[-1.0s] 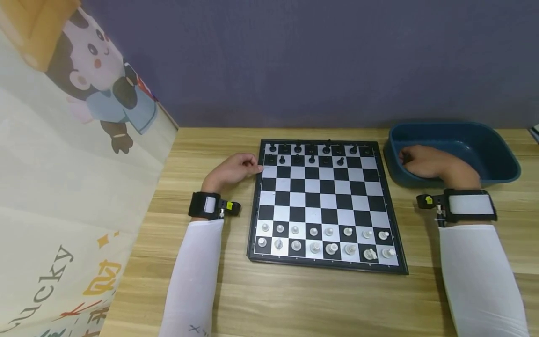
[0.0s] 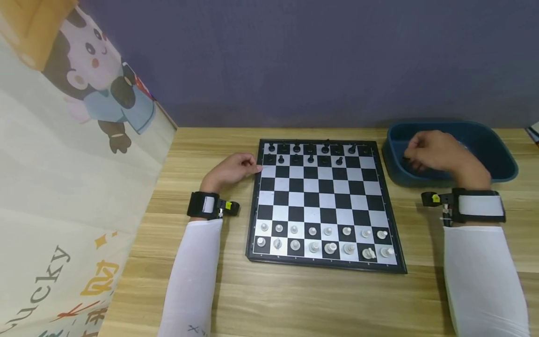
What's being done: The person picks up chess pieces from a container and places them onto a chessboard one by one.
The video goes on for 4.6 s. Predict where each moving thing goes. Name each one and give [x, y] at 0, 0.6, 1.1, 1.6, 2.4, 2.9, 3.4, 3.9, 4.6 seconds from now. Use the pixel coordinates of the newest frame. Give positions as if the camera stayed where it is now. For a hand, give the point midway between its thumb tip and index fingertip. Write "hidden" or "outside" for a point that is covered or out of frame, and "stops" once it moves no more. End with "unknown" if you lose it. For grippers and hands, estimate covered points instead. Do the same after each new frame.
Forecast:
black chess pawn: [408, 160] [379, 143] [354, 159] stops
black chess pawn: hidden hidden hidden hidden [404, 157] [402, 156] [405, 141] [373, 149] hidden
right hand: [411, 152] [387, 142] [360, 157] [380, 144] [405, 163] [404, 160] [408, 136] [379, 148] unknown

